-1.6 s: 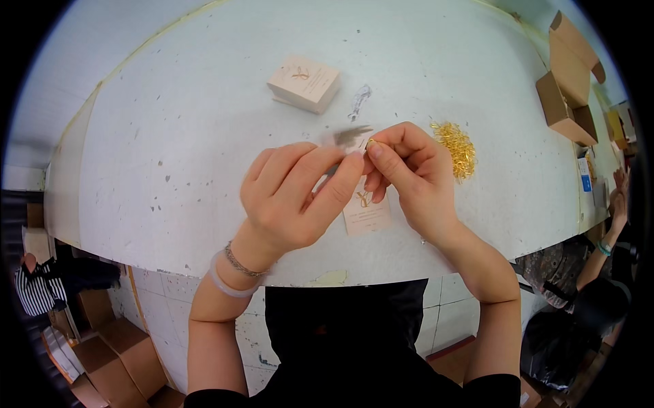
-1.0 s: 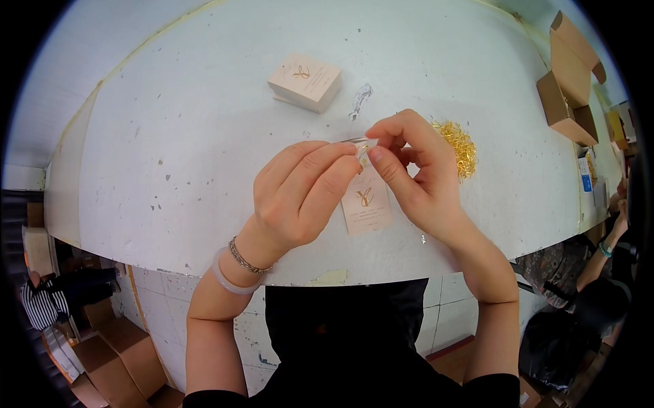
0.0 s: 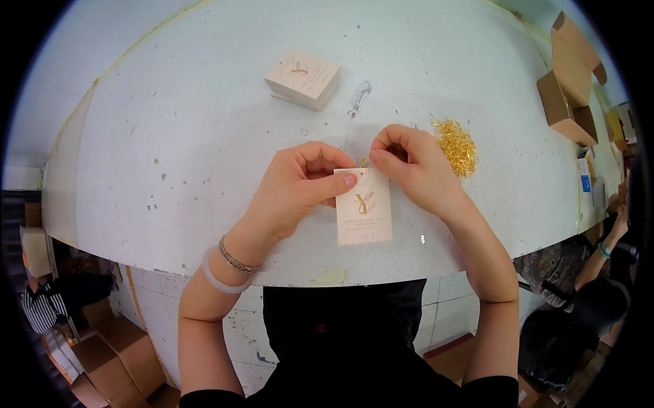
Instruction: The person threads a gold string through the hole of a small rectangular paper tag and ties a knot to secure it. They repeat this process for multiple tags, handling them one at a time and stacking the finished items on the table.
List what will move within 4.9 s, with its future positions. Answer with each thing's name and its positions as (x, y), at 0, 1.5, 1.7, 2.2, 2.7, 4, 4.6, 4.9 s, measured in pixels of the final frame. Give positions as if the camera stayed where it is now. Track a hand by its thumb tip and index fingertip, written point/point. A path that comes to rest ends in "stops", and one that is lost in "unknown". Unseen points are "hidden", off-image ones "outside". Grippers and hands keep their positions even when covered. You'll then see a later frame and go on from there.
pale pink paper tag with gold logo: (302, 73) (302, 73) (302, 73) (302, 73) (302, 73) (302, 73) (301, 71) (277, 54)
small gold string fastener: hidden hidden hidden hidden (366, 153) (366, 158) (381, 140) (384, 138)
left hand: (353, 177)/(354, 170) (346, 178)/(340, 165) (346, 177)/(338, 164) (346, 175)/(338, 162) (366, 164)/(362, 153) (355, 163)/(352, 160) (282, 65)/(270, 65) (254, 43)/(250, 36)
right hand: (375, 155)/(378, 160) (443, 151)/(445, 146) (437, 160)/(441, 152) (437, 128)/(438, 125) (367, 136)/(360, 141) (370, 146)/(373, 161) (385, 127)/(383, 144) (387, 123)/(384, 143)

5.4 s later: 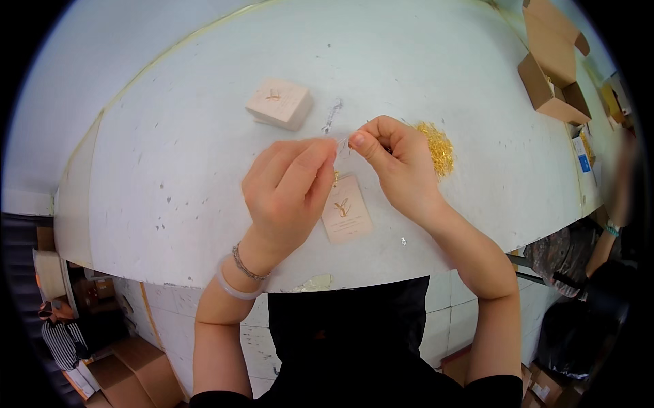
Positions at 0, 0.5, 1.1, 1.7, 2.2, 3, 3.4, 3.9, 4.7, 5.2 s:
pale pink paper tag with gold logo: (319, 150) (333, 136) (332, 136) (339, 198) (332, 200) (339, 215) (342, 207) stops
small gold string fastener: (345, 145) (354, 138) (356, 132) (345, 159) (333, 164) (331, 187) (329, 176) stops
left hand: (325, 153)/(330, 146) (323, 161)/(337, 147) (333, 170)/(348, 151) (327, 169)/(323, 162) (332, 171)/(320, 162) (324, 194)/(325, 195) (323, 188)/(312, 185) (324, 188)/(315, 182) (313, 161)/(309, 161) (335, 158)/(340, 154)
right hand: (351, 134)/(355, 147) (356, 127)/(357, 141) (357, 127)/(363, 140) (350, 139)/(357, 151) (343, 153)/(352, 158) (343, 178)/(351, 181) (345, 174)/(351, 176) (347, 175)/(355, 176) (371, 130)/(361, 123) (346, 145)/(348, 152)

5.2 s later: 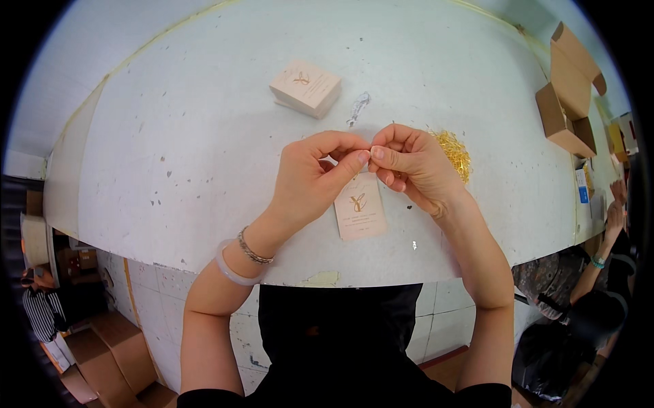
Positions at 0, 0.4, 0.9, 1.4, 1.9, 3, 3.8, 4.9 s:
pale pink paper tag with gold logo: (305, 83) (305, 83) (305, 83) (305, 83) (305, 83) (308, 81) (377, 132) (382, 125)
small gold string fastener: (369, 153) (365, 151) (364, 151) (358, 150) (359, 151) (379, 128) (389, 118) (398, 124)
left hand: (362, 154)/(366, 150) (352, 147)/(357, 146) (357, 149)/(363, 148) (354, 161)/(366, 148) (355, 162)/(365, 152) (291, 74)/(275, 78) (365, 130)/(364, 120) (371, 136)/(380, 133)
right hand: (375, 143)/(374, 150) (375, 144)/(371, 160) (374, 153)/(367, 167) (366, 155)/(363, 165) (363, 157)/(363, 166) (380, 136)/(382, 144) (395, 132)/(391, 140) (397, 129)/(392, 148)

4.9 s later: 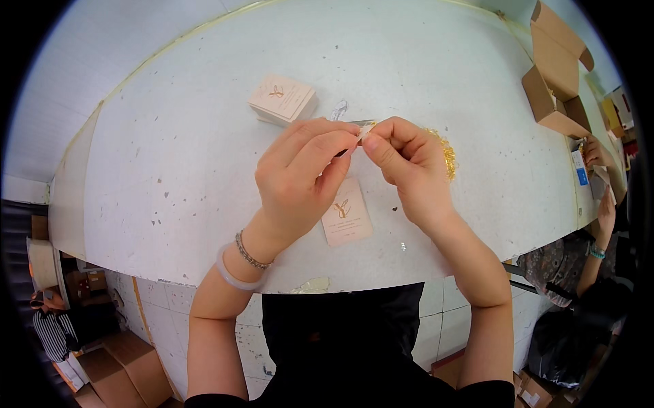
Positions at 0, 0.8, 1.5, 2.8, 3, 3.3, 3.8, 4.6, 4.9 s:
pale pink paper tag with gold logo: (353, 132) (344, 181) (347, 222) (344, 213) (346, 211) (335, 211) stops
small gold string fastener: (368, 129) (357, 152) (348, 190) (338, 179) stops
left hand: (343, 143)/(349, 140) (348, 164)/(339, 159) (318, 168)/(317, 170) (336, 174)/(333, 176) (334, 173)/(330, 174) (335, 171)/(329, 172) (337, 172)/(330, 173) (325, 178)/(316, 177) (316, 193)/(306, 186)
right hand: (366, 134)/(365, 153) (367, 147)/(370, 151) (348, 179)/(360, 190) (354, 180)/(359, 185) (354, 180)/(358, 180) (355, 182)/(358, 180) (358, 179)/(364, 176) (362, 237)/(369, 206) (368, 237)/(368, 213)

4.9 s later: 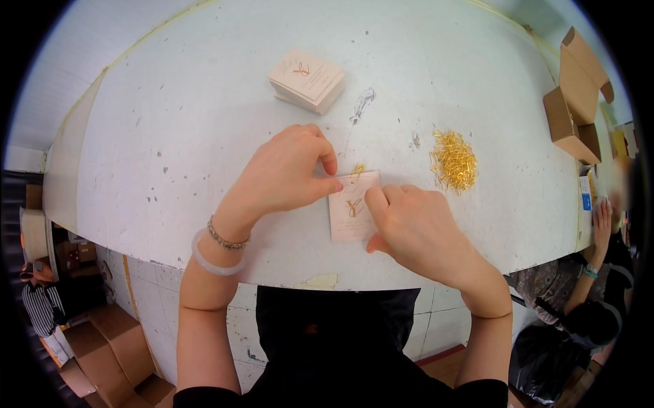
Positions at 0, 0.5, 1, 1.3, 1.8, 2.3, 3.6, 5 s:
small gold string fastener: hidden hidden hidden hidden hidden hidden (381, 156) (398, 133)
left hand: (332, 183)/(321, 175) (343, 182)/(328, 174) (346, 179)/(330, 175) (346, 178)/(331, 174) (366, 158)/(370, 150) (370, 167)/(374, 163) (371, 161)/(370, 159) (291, 72)/(266, 61)
right hand: (380, 235)/(384, 210) (387, 224)/(386, 209) (381, 232)/(398, 209) (376, 227)/(394, 206) (390, 160)/(375, 140) (383, 161)/(362, 152) (388, 152)/(389, 160) (410, 125)/(400, 132)

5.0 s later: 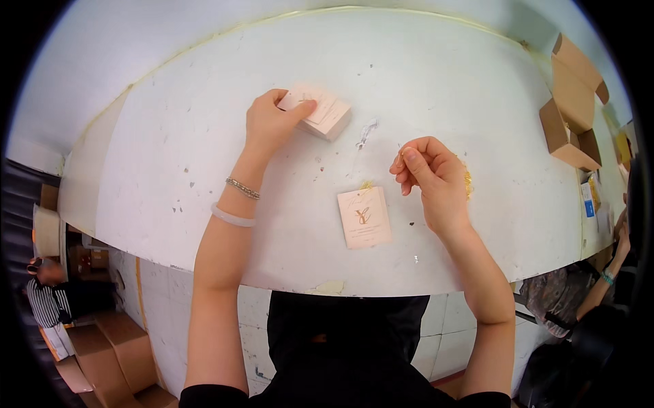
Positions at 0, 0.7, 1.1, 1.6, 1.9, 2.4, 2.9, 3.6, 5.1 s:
pale pink paper tag with gold logo: (312, 104) (295, 80) (358, 120) (407, 157) (411, 156) (401, 148) (385, 220) (365, 218) (366, 215)
pale pink paper tag with gold logo: hidden hidden hidden hidden hidden hidden (347, 258) (312, 228) (309, 97)
small gold string fastener: (399, 154) (400, 148) (404, 151) (413, 147) (416, 146) (412, 147) (385, 182) (366, 189) (369, 183)
left hand: (307, 101)/(285, 90) (281, 73)/(276, 78) (335, 111)/(324, 119) (386, 166)/(378, 168) (391, 166)/(385, 168) (369, 164)/(380, 155) (356, 224)/(350, 219) (322, 203)/(317, 205) (354, 215)/(352, 187)
right hand: (409, 146)/(400, 153) (401, 150)/(397, 151) (407, 149)/(401, 146) (414, 152)/(416, 149) (417, 152)/(421, 144) (416, 151)/(417, 149) (389, 179)/(389, 180) (375, 188)/(375, 187) (394, 198)/(399, 180)

